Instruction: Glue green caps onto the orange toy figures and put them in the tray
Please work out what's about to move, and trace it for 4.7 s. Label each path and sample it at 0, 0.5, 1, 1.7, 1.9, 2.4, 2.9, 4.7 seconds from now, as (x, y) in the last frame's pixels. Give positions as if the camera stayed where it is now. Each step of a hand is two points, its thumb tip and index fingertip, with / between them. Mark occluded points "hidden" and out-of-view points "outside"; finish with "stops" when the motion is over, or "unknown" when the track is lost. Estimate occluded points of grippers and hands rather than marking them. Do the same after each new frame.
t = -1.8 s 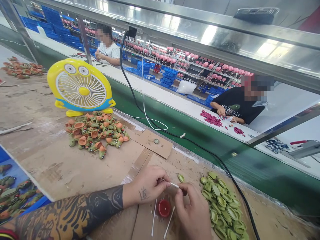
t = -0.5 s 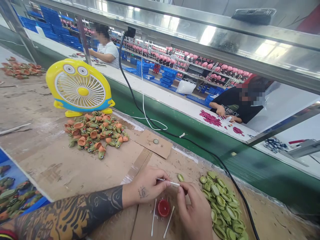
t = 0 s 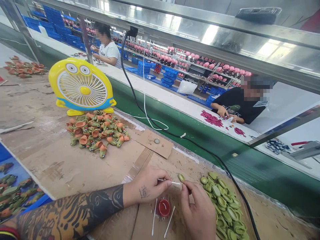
white cotton swab: (171, 183) (172, 181) (171, 182) (169, 183) (169, 185) (167, 183) (167, 183) (182, 180)
left hand: (169, 182)/(170, 186) (168, 181)/(169, 184) (167, 181)/(168, 185) (166, 184)/(167, 187) (167, 186)/(167, 190) (167, 185)/(167, 188) (167, 183)/(167, 186) (171, 185)/(175, 181)
right hand: (183, 186)/(181, 184) (186, 182)/(186, 188) (181, 185)/(178, 184) (179, 185)/(175, 183) (178, 186)/(176, 188) (174, 187)/(172, 185) (176, 184)/(173, 183) (193, 180)/(191, 178)

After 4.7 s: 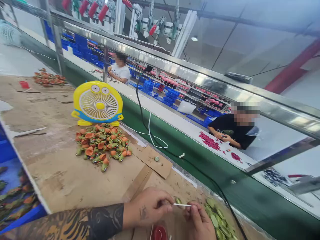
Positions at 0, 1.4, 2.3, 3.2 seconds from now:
white cotton swab: (182, 205) (178, 208) (180, 213) (180, 213)
left hand: (171, 210)/(174, 206) (169, 204)/(169, 210) (169, 208)/(168, 216) (172, 208)/(167, 216)
right hand: (193, 206)/(190, 204) (190, 204)/(188, 210) (192, 202)/(188, 210) (184, 203)/(182, 211)

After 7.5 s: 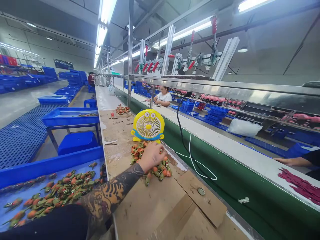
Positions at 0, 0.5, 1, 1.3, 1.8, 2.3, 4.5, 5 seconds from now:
orange and green toy figure: hidden hidden (201, 208) outside outside outside outside outside
left hand: (168, 155)/(166, 154) (159, 153)/(159, 154) (212, 219)/(209, 209) outside outside outside outside outside

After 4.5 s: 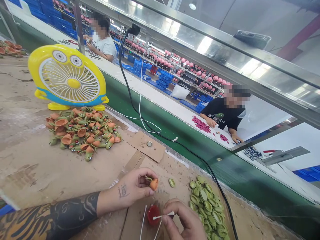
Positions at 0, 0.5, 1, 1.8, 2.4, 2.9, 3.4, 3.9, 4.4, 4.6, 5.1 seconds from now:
white cotton swab: (163, 215) (177, 205) (173, 204) (172, 202) (160, 211) (163, 213) (174, 206) (172, 204) (173, 202) (176, 204) (160, 211)
orange and green toy figure: (152, 183) (155, 193) (156, 199) (155, 200) (154, 185) (155, 187) (155, 197) (156, 200) (156, 200) (156, 197) (155, 185)
left hand: (155, 195)/(156, 180) (155, 204)/(159, 193) (156, 203)/(161, 198) (157, 206)/(161, 200) (154, 193)/(159, 182) (159, 193)/(160, 184) (155, 200)/(160, 198) (153, 201)/(162, 200) (153, 203)/(161, 201) (154, 201)/(161, 195) (157, 192)/(158, 182)
right hand: (166, 211)/(165, 217) (180, 205)/(181, 205) (174, 202)/(175, 203) (171, 202)/(173, 199) (162, 209)/(170, 183) (166, 213)/(172, 187) (175, 202)/(185, 188) (171, 199)/(180, 188) (173, 198)/(183, 188) (177, 202)/(188, 191) (163, 209)/(162, 192)

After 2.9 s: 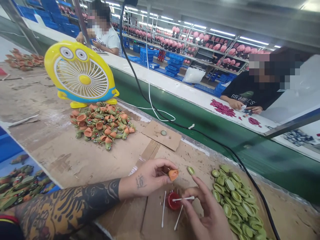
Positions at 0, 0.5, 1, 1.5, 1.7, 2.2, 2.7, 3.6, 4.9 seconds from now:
white cotton swab: (183, 199) (194, 193) (192, 190) (193, 189) (197, 191) (179, 196) (198, 191) (197, 189) (202, 193)
orange and green toy figure: (172, 174) (173, 183) (174, 186) (174, 186) (174, 183) (172, 172) (175, 179) (175, 181) (174, 178)
left hand: (177, 180)/(177, 171) (173, 186)/(178, 185) (172, 187)/(181, 187) (172, 189)/(180, 188) (172, 187)/(180, 182) (175, 178)/(176, 169) (179, 187)/(180, 177) (179, 190)/(180, 179) (177, 191)/(177, 171)
right hand: (186, 198)/(191, 174) (196, 190)/(207, 176) (191, 187)/(201, 176) (193, 185)/(204, 176) (198, 189)/(210, 179) (182, 195)/(180, 178) (198, 189)/(209, 180) (199, 188)/(211, 183) (203, 191)/(214, 183)

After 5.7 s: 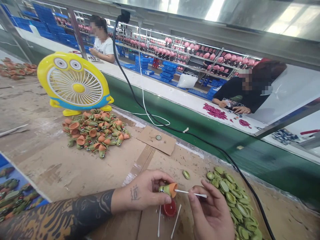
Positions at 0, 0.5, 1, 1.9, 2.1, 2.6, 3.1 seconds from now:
white cotton swab: (190, 193) (199, 196) (174, 205) (190, 197) (189, 197) (193, 198) (178, 202)
orange and green toy figure: (169, 189) (169, 188) (166, 181) (169, 193) (167, 194) (166, 195) (162, 179)
left hand: (173, 204)/(175, 185) (173, 193)/(174, 183) (168, 177)/(169, 177) (171, 187)/(170, 190) (170, 185)/(168, 193) (169, 180)/(165, 193) (164, 167)/(162, 178)
right hand: (192, 191)/(201, 183) (198, 195)/(209, 186) (176, 202)/(173, 184) (190, 195)/(200, 184) (192, 194)/(200, 184) (195, 196)/(203, 185) (176, 203)/(178, 181)

